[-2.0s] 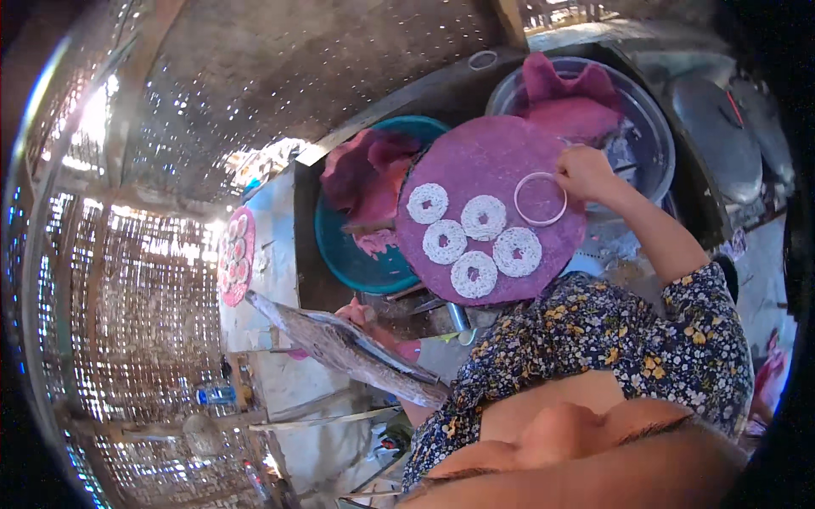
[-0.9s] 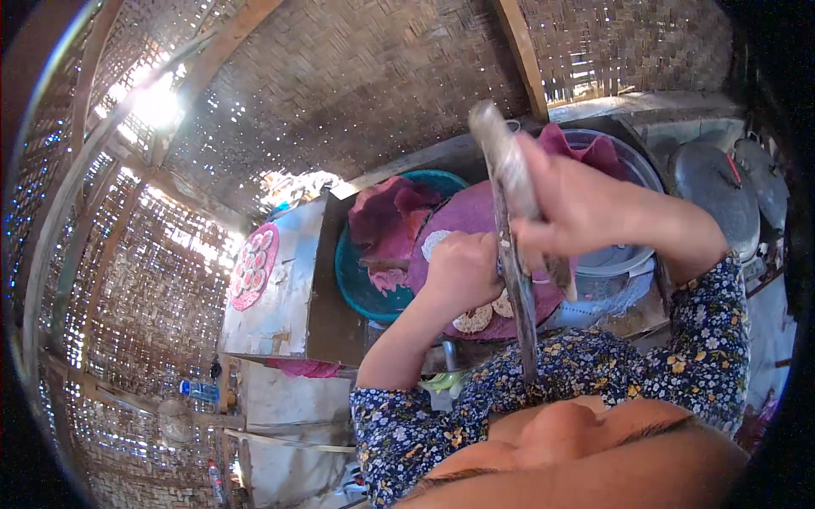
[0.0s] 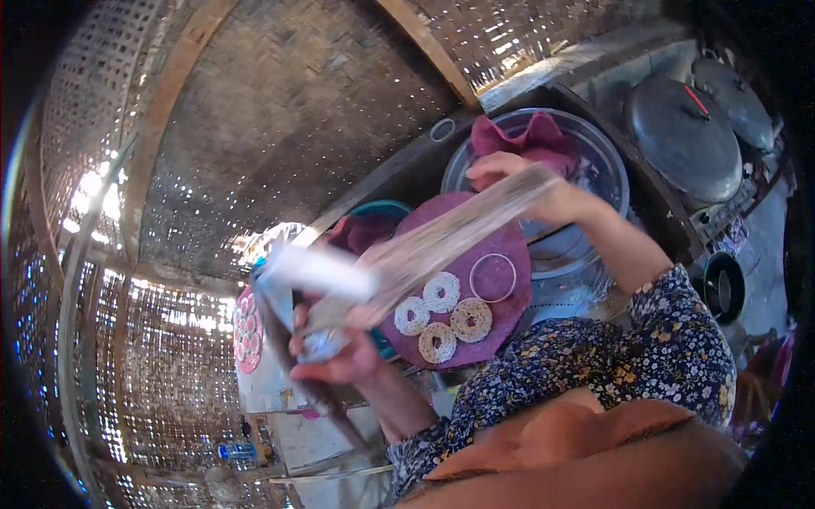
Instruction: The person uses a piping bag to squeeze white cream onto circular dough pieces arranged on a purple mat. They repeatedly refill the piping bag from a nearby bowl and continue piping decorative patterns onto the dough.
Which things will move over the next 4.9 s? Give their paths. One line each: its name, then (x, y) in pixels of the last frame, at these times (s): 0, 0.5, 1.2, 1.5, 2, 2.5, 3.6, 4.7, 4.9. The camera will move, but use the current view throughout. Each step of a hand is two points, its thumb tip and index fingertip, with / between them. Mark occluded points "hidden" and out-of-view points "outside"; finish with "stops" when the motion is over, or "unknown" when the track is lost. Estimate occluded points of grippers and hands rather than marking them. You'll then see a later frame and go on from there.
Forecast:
wooden press handle with metal barrel: (309, 356) (292, 447) (310, 459) (307, 445) (296, 455) (307, 459) (318, 471) (414, 337) (403, 335)
wooden press handle with white plunger: (420, 255) (274, 409) (304, 423) (315, 416) (313, 414) (332, 401) (370, 417) hidden hidden
flat wooden spatula: (550, 234) (569, 225) (578, 179) (596, 159) (583, 157) (581, 164) (604, 200) (384, 279) (367, 284)
lump of white dough: hidden hidden hidden hidden hidden hidden (588, 241) (395, 329) (384, 331)
left hand: (296, 382)/(295, 355) (292, 464)/(285, 447) (305, 467)/(298, 451) (299, 455)/(293, 440) (292, 460)/(287, 447) (296, 464)/(293, 448) (306, 478)/(305, 458) (425, 323)/(405, 290) (416, 316)/(397, 282)
right hand: (500, 209)/(485, 177) (542, 250)/(551, 247) (579, 167)/(582, 175) (616, 165)/(616, 161) (589, 156)/(589, 150) (589, 174)/(589, 171) (619, 200)/(616, 196) (438, 220)/(413, 219) (430, 215)/(411, 209)

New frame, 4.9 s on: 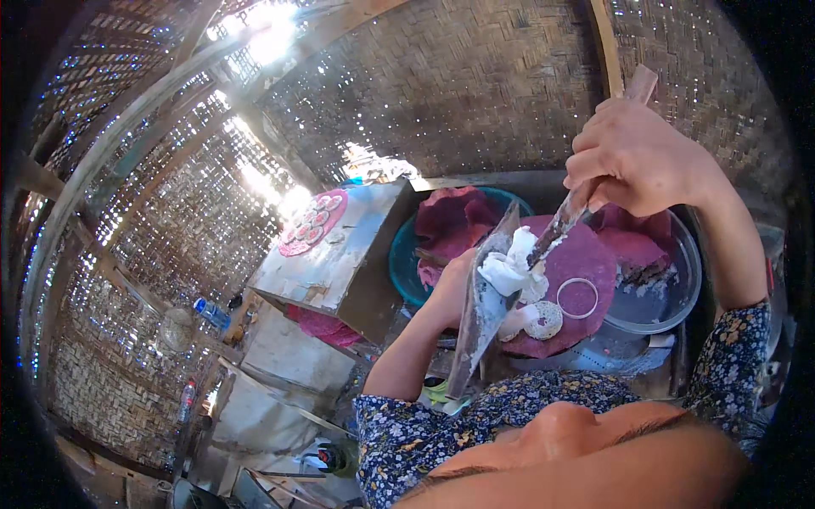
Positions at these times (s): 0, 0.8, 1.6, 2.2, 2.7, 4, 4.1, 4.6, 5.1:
wooden press handle with metal barrel: (485, 299) (462, 272) (482, 281) (480, 273) (571, 260) (581, 241) (574, 229) (507, 203) (524, 273)
wooden press handle with white plunger: hidden (495, 323) (501, 323) (503, 322) (605, 303) (613, 318) (609, 312) (599, 294) (601, 225)
flat wooden spatula: (583, 193) (581, 179) (579, 164) (585, 209) (617, 246) (665, 252) (659, 265) hidden hidden
lump of white dough: (512, 266) (476, 238) (492, 243) (492, 239) (583, 237) (625, 223) (620, 247) hidden hidden
left hand: (510, 289)/(510, 254) (473, 250)/(479, 228) (488, 251)/(492, 236) (510, 255)/(509, 229) (579, 232)/(586, 220) (600, 242)/(604, 230) (591, 243)/(595, 230) (529, 235)/(532, 212) (543, 308)/(546, 261)
right hand: (606, 201)/(603, 185) (595, 195)/(599, 175) (597, 183)/(603, 167) (603, 225)/(606, 208) (643, 267)/(648, 250) (672, 266)/(679, 252) (672, 276)/(677, 261) (653, 258)/(608, 260) (592, 282)/(602, 191)

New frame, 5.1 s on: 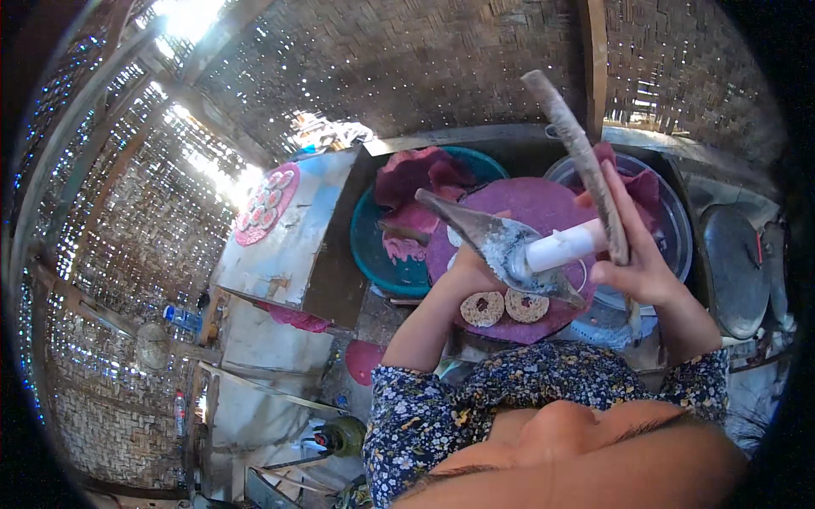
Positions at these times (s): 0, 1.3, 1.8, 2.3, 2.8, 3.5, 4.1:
wooden press handle with metal barrel: (503, 248) (576, 256) (560, 264) (567, 253) (551, 253) (445, 277) (361, 310)
wooden press handle with white plunger: (604, 210) (611, 223) (575, 244) (581, 239) (559, 245) (425, 267) (336, 318)
left hand: (527, 287)/(527, 234) (494, 151)/(534, 149) (474, 182)/(504, 186) (490, 176)/(514, 189) (457, 178)/(486, 194) (452, 242)/(446, 236) (371, 282)/(369, 287)
right hand: (593, 277)/(604, 168) (650, 246)/(616, 284) (615, 268)/(610, 289) (619, 265)/(620, 270) (589, 279)/(592, 275) (579, 246)/(582, 244) (587, 263)/(594, 264)

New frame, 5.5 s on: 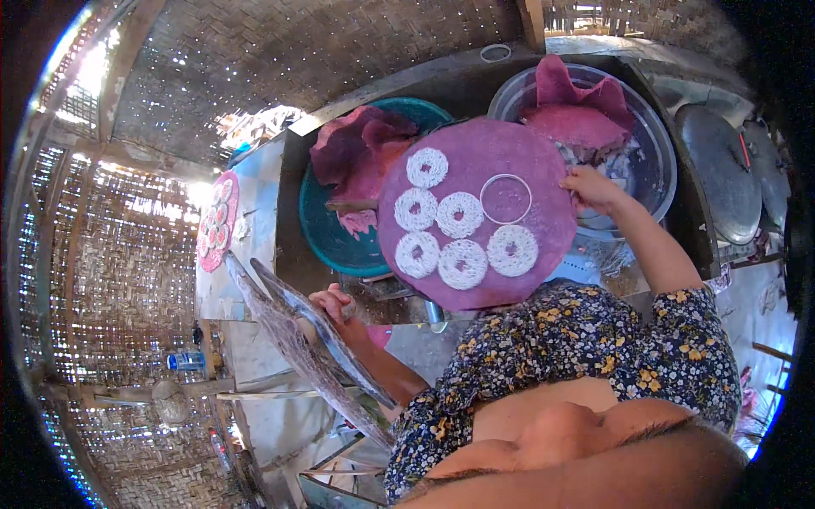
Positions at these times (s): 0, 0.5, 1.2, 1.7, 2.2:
wooden press handle with metal barrel: (321, 331) (329, 329) (325, 334) (397, 194) (491, 167)
wooden press handle with white plunger: (303, 350) (308, 348) (307, 358) (421, 174) (506, 148)
left hand: (334, 297)/(332, 304) (338, 301)/(334, 307) (341, 308)/(333, 311) (424, 191)/(394, 167) (361, 118)/(394, 83)
right hand: (560, 182)/(561, 187) (552, 211)/(568, 207) (515, 168)/(522, 163) (494, 197)/(484, 239) (551, 139)/(552, 188)

